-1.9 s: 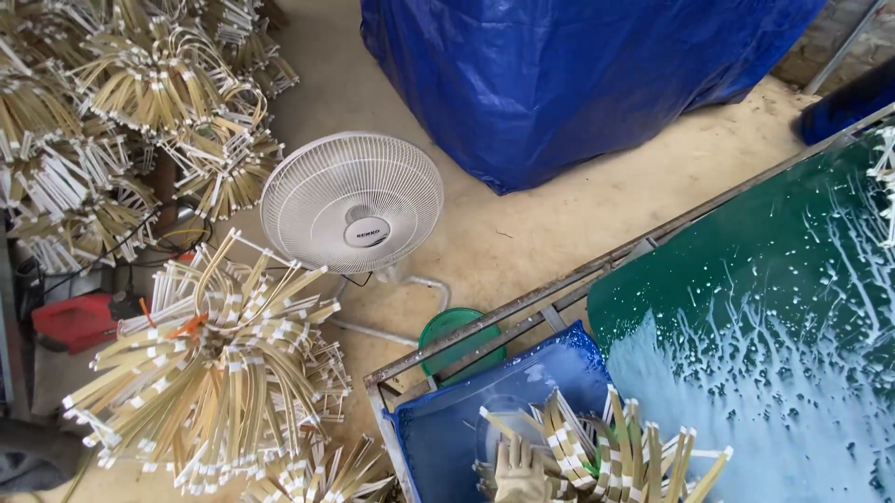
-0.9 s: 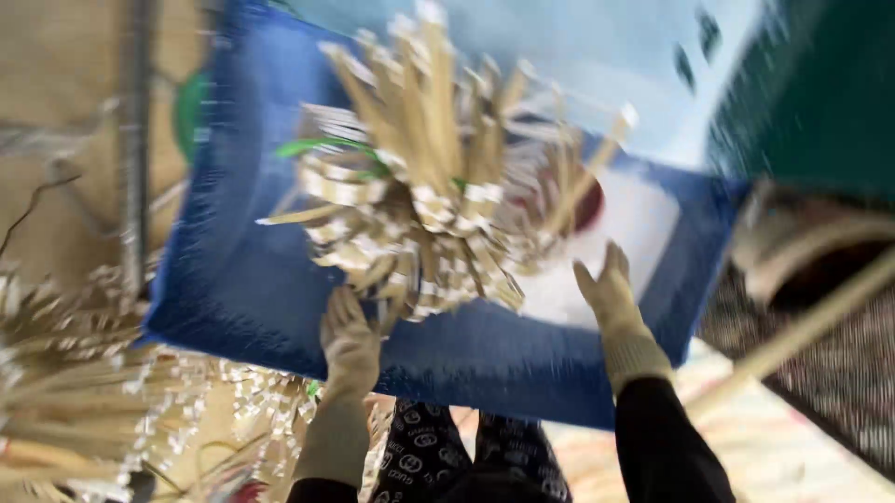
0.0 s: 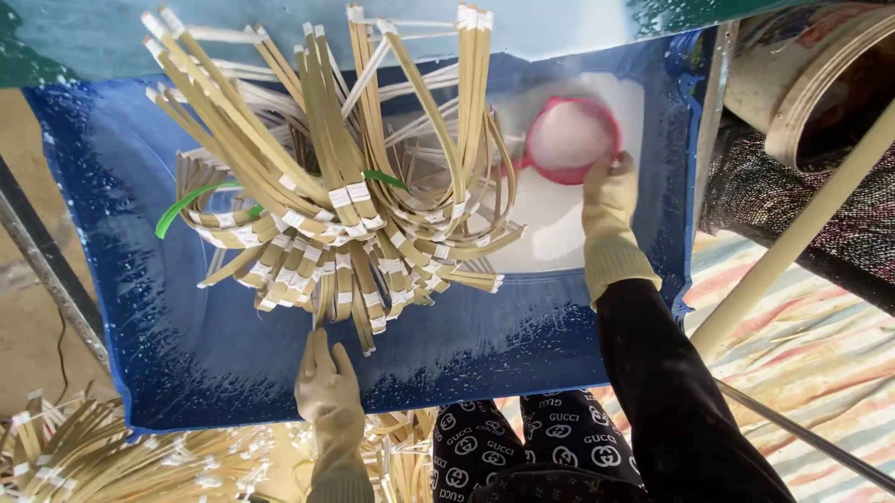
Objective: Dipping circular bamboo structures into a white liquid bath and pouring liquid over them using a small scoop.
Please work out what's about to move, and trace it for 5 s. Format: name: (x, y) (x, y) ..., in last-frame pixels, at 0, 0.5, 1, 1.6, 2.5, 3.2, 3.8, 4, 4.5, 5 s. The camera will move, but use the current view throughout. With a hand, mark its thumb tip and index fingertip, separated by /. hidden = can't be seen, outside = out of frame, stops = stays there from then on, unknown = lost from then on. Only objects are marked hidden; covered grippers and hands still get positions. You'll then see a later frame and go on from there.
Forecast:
pink plastic scoop: (572, 140) (615, 160) (625, 149) (608, 159) (605, 219) (536, 233) (596, 213) (606, 225) (636, 275) (567, 267)
bamboo frame bundle with green tie: (336, 189) (336, 189) (336, 189) (365, 195) (384, 198) (366, 218) (391, 215) (390, 218) (380, 224) (386, 218)
left hand: (337, 346)/(320, 333) (337, 351)/(325, 335) (420, 301)/(379, 271) (405, 259)/(402, 247) (403, 261)/(396, 233) (404, 256)/(394, 240) (397, 257)/(398, 239) (399, 255)/(395, 243) (401, 261)/(387, 244) (387, 249)/(383, 239)
right hand: (609, 154)/(608, 157) (573, 151)/(551, 149) (607, 170)/(585, 173) (572, 194)/(571, 180) (589, 272)/(592, 281) (542, 294)/(559, 261) (605, 246)/(601, 265) (616, 272)/(611, 284) (648, 331)/(641, 344) (571, 344)/(575, 334)

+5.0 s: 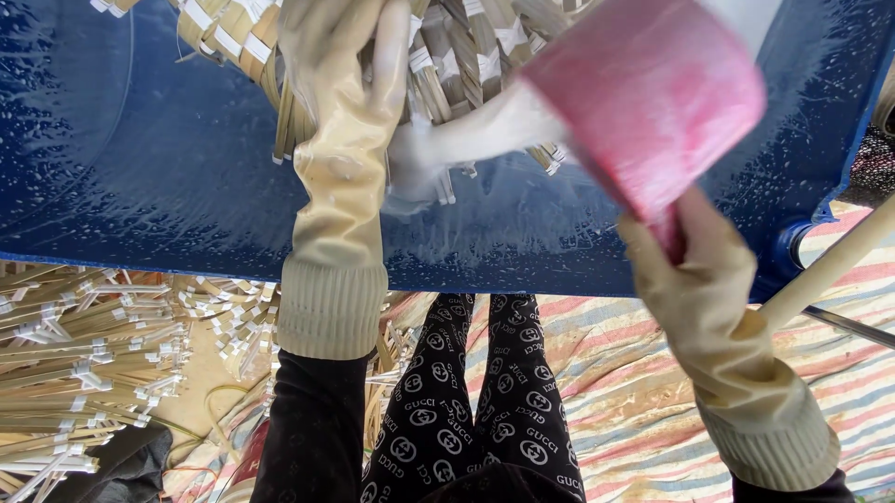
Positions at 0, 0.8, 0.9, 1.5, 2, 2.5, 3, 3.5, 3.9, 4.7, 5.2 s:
pink plastic scoop: (650, 101) (707, 99) (722, 98) (705, 90) (677, 81) outside (720, 71) outside outside outside (734, 80)
bamboo frame bundle with green tie: (392, 42) (370, 46) (362, 53) (374, 52) outside (379, 2) outside outside outside outside outside
left hand: (401, 7)/outside (472, 95)/(471, 33) (473, 98)/(470, 33) (463, 95)/(471, 24) (458, 81)/(464, 36) (463, 104)/(470, 54) (439, 96)/(467, 49) (436, 92)/(467, 48) (434, 91)/(469, 47) (418, 98)/(452, 61) (389, 51)/(325, 3)
right hand: (636, 212)/(642, 202) (717, 171)/(696, 195) (734, 187)/(715, 213) (701, 179)/(714, 146) (661, 116)/(655, 132) (691, 121)/(697, 94) (682, 118)/(700, 124) outside outside (736, 93)/(742, 68) (703, 124)/(723, 127)

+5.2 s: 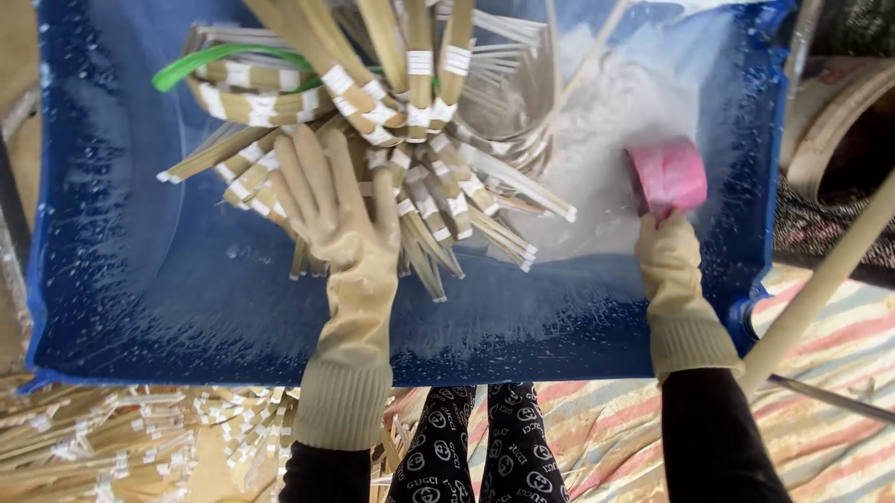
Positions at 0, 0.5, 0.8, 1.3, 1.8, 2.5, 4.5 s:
pink plastic scoop: (666, 176) (663, 139) (574, 53) (525, 63) (658, 189) (620, 94) (682, 170)
bamboo frame bundle with green tie: (389, 119) (362, 113) (348, 123) (362, 133) (399, 133) (381, 135) (416, 159)
left hand: (385, 168)/(336, 135) (427, 188)/(391, 152) (395, 170)/(375, 154) (406, 170)/(371, 147) (489, 221)/(478, 179) (479, 202)/(471, 182) (328, 161)/(308, 132)
right hand: (647, 209)/(663, 212) (693, 210)/(675, 223) (628, 143)/(603, 166) (552, 165)/(554, 127) (647, 220)/(655, 230) (731, 177)/(695, 212) (717, 221)/(715, 242)

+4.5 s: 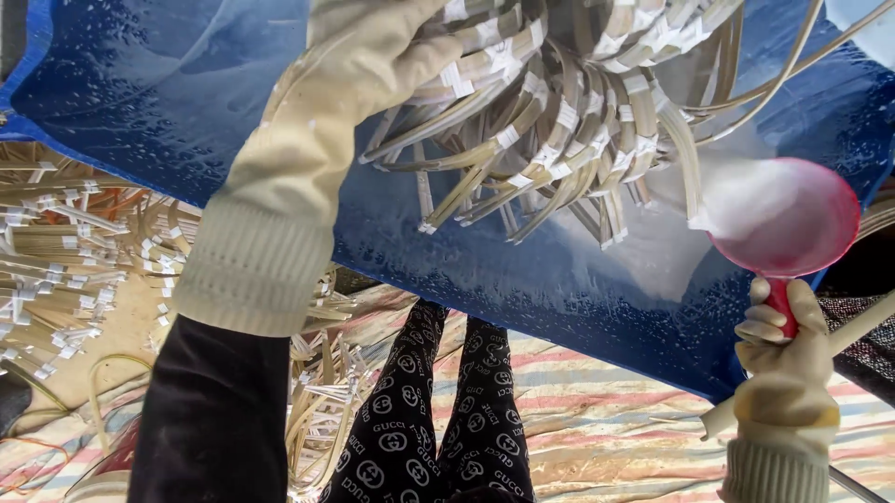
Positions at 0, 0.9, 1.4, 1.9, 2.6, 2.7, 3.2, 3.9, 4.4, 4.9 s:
pink plastic scoop: (783, 219) (757, 136) (761, 211) (822, 237) (717, 229) (710, 214) (823, 190) (840, 243) (770, 227) (764, 201)
bamboo frame bundle with green tie: (559, 77) (560, 57) (589, 85) (570, 91) (580, 99) (582, 101) (590, 108) (620, 130) (585, 122) (593, 115)
left hand: (461, 29)/outside (431, 43)/(425, 22) (390, 94)/(392, 85) (445, 38)/(448, 37) unknown
right hand: (792, 283)/(778, 302) (725, 270)/(726, 246) (741, 240)/(736, 247) (853, 317)/(816, 302) (723, 340)/(715, 312) (719, 324)/(709, 297) (830, 271)/(800, 264) (831, 326)/(807, 318) (810, 379)/(757, 351) (779, 322)/(769, 286)

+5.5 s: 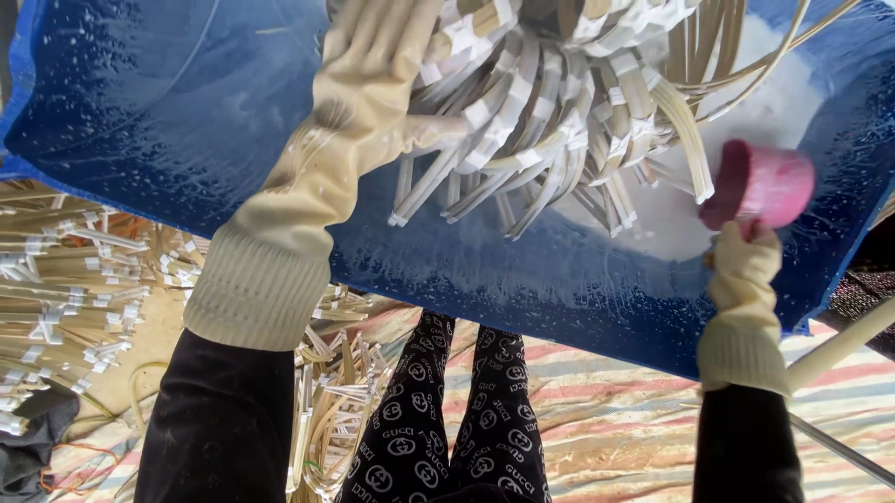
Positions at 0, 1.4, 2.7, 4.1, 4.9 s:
pink plastic scoop: (758, 186) outside (730, 198) outside (879, 72)
bamboo frame bundle with green tie: (559, 77) (519, 55) (482, 47) (472, 32) (484, 22)
left hand: (463, 136)/outside (448, 124)/(453, 101) (414, 99)/outside (463, 141)/(433, 51) (451, 156)/(437, 63)
right hand: (728, 223)/(729, 222) (481, 16)/(491, 34) (710, 224)/(702, 230) outside (851, 151)/(824, 159)

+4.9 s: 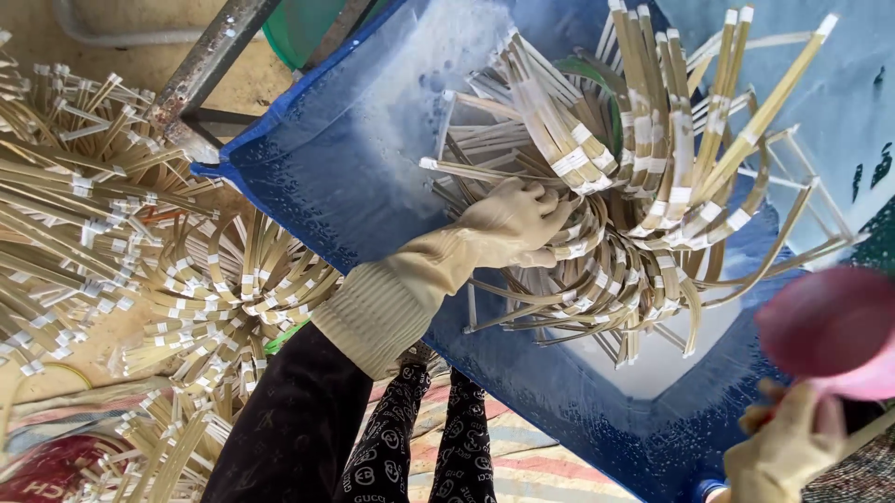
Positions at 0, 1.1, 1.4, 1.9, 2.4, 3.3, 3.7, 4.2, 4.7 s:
pink plastic scoop: (831, 333) (819, 355) (792, 248) (743, 142) (793, 365) (848, 355) (832, 187) (649, 110) (834, 227)
bamboo frame bundle with green tie: (615, 196) (605, 221) (590, 224) (588, 220) (602, 222) (608, 219) (600, 215) (594, 224) (597, 222)
left hand: (550, 267)/(562, 200) (459, 114)/(458, 74) (451, 102)/(445, 57) (434, 105)/(406, 55) (434, 115)/(418, 60) (526, 231)/(515, 214) (527, 260)/(506, 229) (533, 254)/(510, 231) (530, 259)/(507, 236)
right hand: (809, 373)/(789, 370) (835, 468)/(782, 440) (809, 365)/(767, 337) (748, 227)/(742, 193) (765, 396)/(746, 400) (859, 452)/(815, 453) (869, 325)/(801, 332) (686, 201)/(685, 162) (818, 322)/(808, 297)

